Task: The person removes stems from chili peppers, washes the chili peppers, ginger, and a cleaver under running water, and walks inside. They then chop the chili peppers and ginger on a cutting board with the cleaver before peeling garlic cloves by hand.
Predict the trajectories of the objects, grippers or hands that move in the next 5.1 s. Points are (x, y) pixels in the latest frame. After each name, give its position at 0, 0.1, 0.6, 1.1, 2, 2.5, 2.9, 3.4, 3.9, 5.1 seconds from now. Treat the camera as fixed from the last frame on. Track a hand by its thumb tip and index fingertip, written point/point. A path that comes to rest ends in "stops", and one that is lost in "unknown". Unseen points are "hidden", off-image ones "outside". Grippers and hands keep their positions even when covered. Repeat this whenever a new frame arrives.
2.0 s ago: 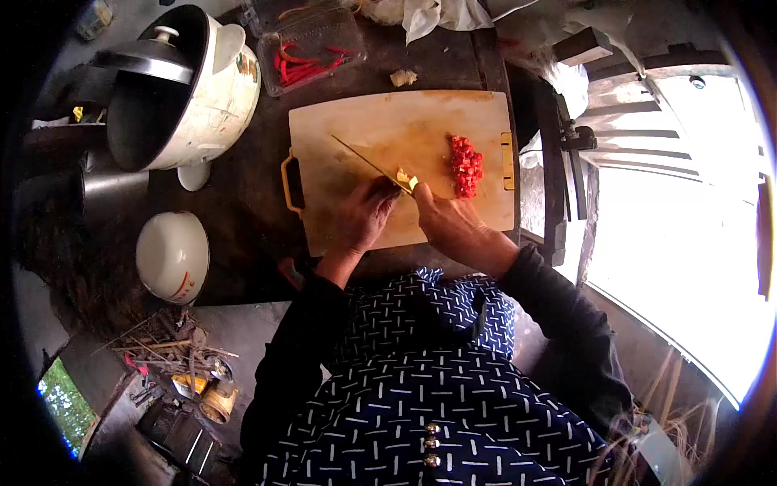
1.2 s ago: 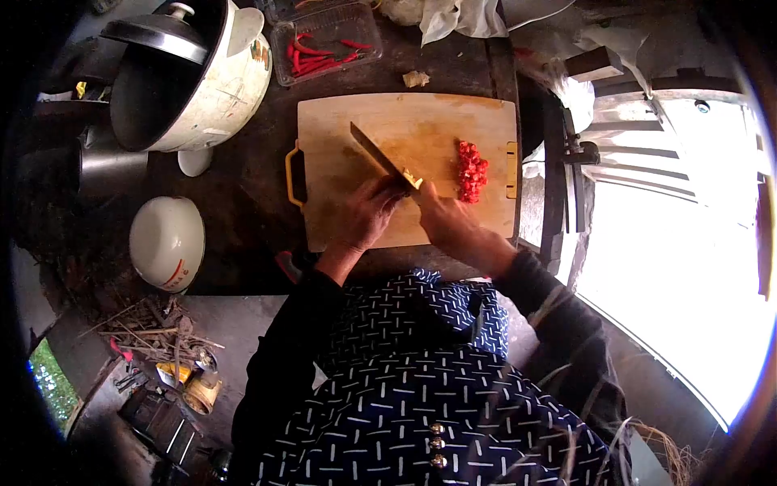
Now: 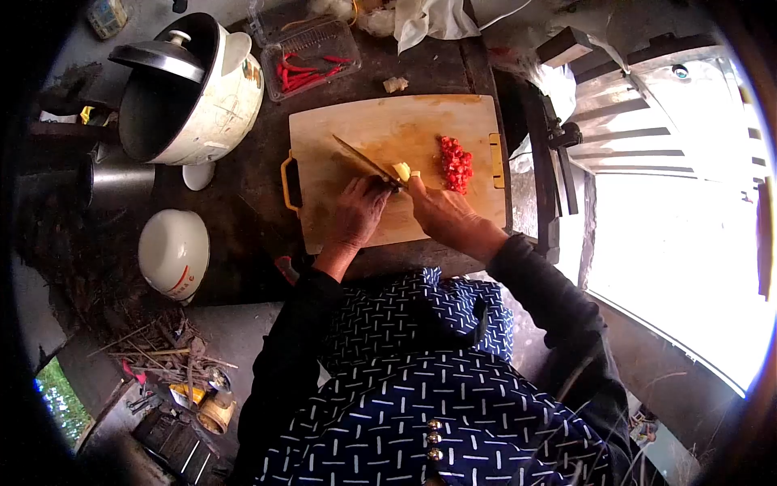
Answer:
yellow cleaver with red handle: (385, 171) (384, 176) (388, 173) (407, 156) (402, 168) (397, 173) (389, 174) stops
right hand: (422, 206)/(418, 181) (424, 208)/(419, 184) (421, 207)/(420, 183) (429, 192)/(434, 178) (432, 203)/(436, 190) (425, 208)/(427, 197) (419, 208)/(421, 196) (420, 208)/(421, 195) (415, 207)/(419, 194) (415, 208)/(419, 188)

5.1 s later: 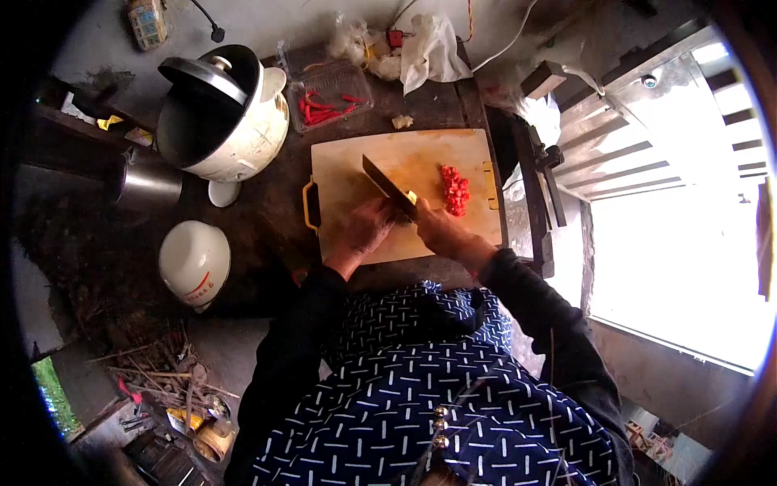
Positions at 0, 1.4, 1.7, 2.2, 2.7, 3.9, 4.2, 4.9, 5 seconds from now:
yellow cleaver with red handle: (396, 194) (391, 204) (396, 204) (396, 175) (423, 210) (470, 145) (465, 142) stops
sliced yellow ginger: (410, 197) (405, 201) (405, 193) (407, 174) stops
left hand: (395, 217)/(398, 207) (331, 205)/(329, 191) (317, 227)/(312, 212) (307, 233)/(300, 220) (414, 201)/(415, 195) (385, 57)/(387, 54) (385, 64)/(386, 58) (395, 67)/(389, 54) (393, 59)/(386, 49)
right hand: (421, 224)/(423, 208) (430, 232)/(423, 217) (423, 219)/(420, 211) (432, 191)/(427, 181) (440, 216)/(440, 207) (479, 167)/(487, 158) (474, 168)/(480, 158) stops

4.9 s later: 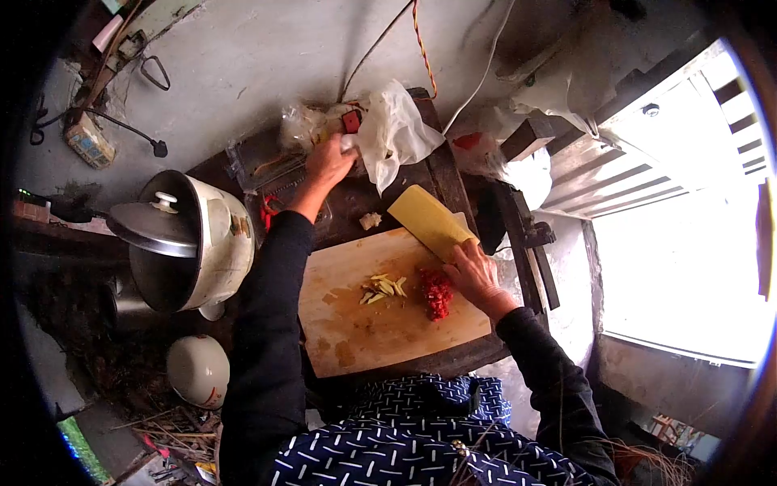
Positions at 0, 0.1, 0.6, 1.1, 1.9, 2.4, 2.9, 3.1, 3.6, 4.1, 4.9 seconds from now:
white garlic bulb: (348, 146) (342, 142) (314, 151) (271, 318) outside outside outside outside outside outside outside
left hand: (353, 154)/(345, 137) (348, 147)/(339, 133) (306, 155)/(320, 143) (248, 323)/(279, 306) outside outside outside outside outside outside outside
right hand: (449, 268)/(456, 256) (449, 268)/(456, 257) (446, 268)/(454, 261) (452, 280)/(450, 266) outside outside outside outside outside outside outside

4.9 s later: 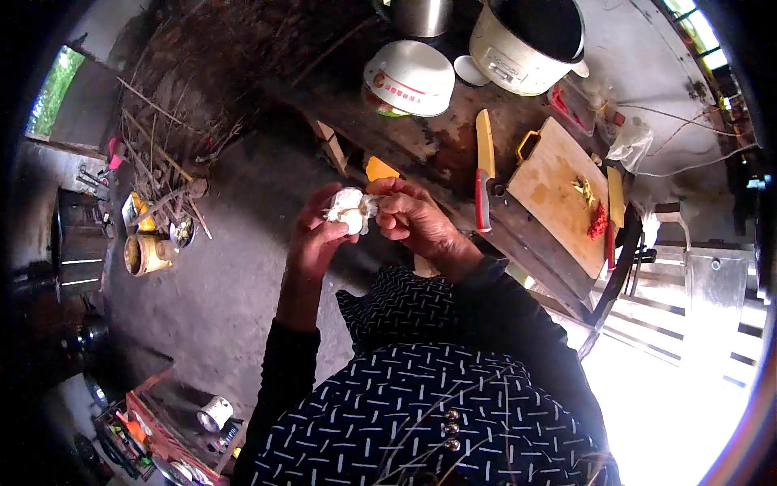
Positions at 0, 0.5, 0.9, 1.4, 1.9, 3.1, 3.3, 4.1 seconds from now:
white garlic bulb: (348, 211) (340, 206) (351, 215) (361, 231) (387, 231) (416, 229) (454, 204) (602, 144)
single garlic clove: hidden hidden hidden hidden hidden hidden (517, 220) (639, 235)
left hand: (341, 226)/(341, 186) (339, 232)/(327, 185) (351, 240)/(344, 198) (379, 259)/(366, 212) (414, 261)/(405, 218) (445, 253)/(437, 213) (477, 225)/(479, 193) (613, 169)/(614, 158)
right hand: (383, 203)/(372, 191) (398, 220)/(388, 205) (380, 232)/(371, 219) (388, 246)/(379, 238) (414, 246)/(401, 235) (457, 238)/(447, 230) (528, 225)/(513, 225) (642, 230)/(635, 230)

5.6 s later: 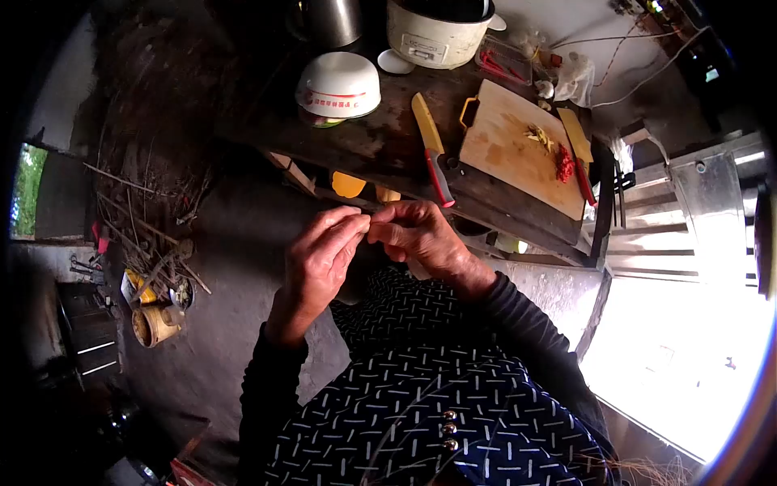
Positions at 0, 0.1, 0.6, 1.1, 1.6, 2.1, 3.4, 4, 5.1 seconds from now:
single garlic clove: (368, 225) (371, 227) (351, 221) (331, 216) (342, 227) (353, 236) (334, 220) (332, 226) (340, 235)
left hand: (358, 232)/(365, 215) (362, 234)/(370, 218) (370, 240)/(378, 221) (327, 221)/(329, 200) (338, 240)/(333, 210) (349, 245)/(348, 229) (333, 230)/(332, 204) (330, 235)/(325, 218) (335, 242)/(331, 225)
right hand: (374, 231)/(371, 229) (378, 233)/(376, 234) (377, 232)/(378, 234) (381, 236)/(382, 234) (363, 244)/(364, 236) (363, 240)/(363, 239) (363, 233)/(365, 235) (350, 233)/(347, 231) (353, 239)/(354, 237)

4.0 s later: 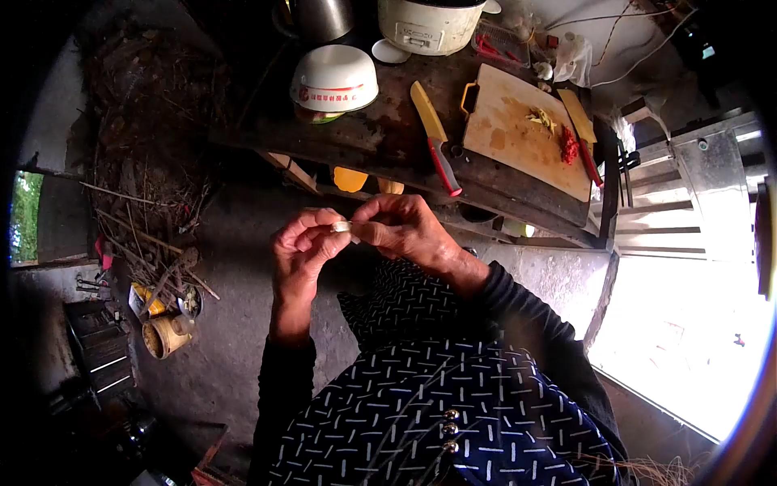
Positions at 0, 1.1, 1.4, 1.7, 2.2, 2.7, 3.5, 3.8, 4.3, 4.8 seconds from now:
single garlic clove: (341, 226) (350, 234) (351, 226) (343, 227) (308, 215) (307, 227) hidden hidden (328, 229) (329, 217)
left hand: (340, 235)/(333, 217) (345, 242)/(340, 224) (348, 236)/(341, 213) (341, 231)/(347, 217) (293, 211)/(308, 205) (286, 222)/(304, 218) (325, 224)/(323, 225) (326, 222)/(327, 225) (312, 223)/(322, 215) (316, 214)/(317, 201)
right hand: (361, 232)/(358, 230) (364, 238)/(365, 235) (362, 228)/(362, 228) (356, 233)/(355, 231) (370, 220)/(371, 221) (355, 247)/(354, 238) (348, 250)/(342, 229) (349, 238)/(345, 223) (361, 210)/(365, 211) (342, 232)/(342, 222)

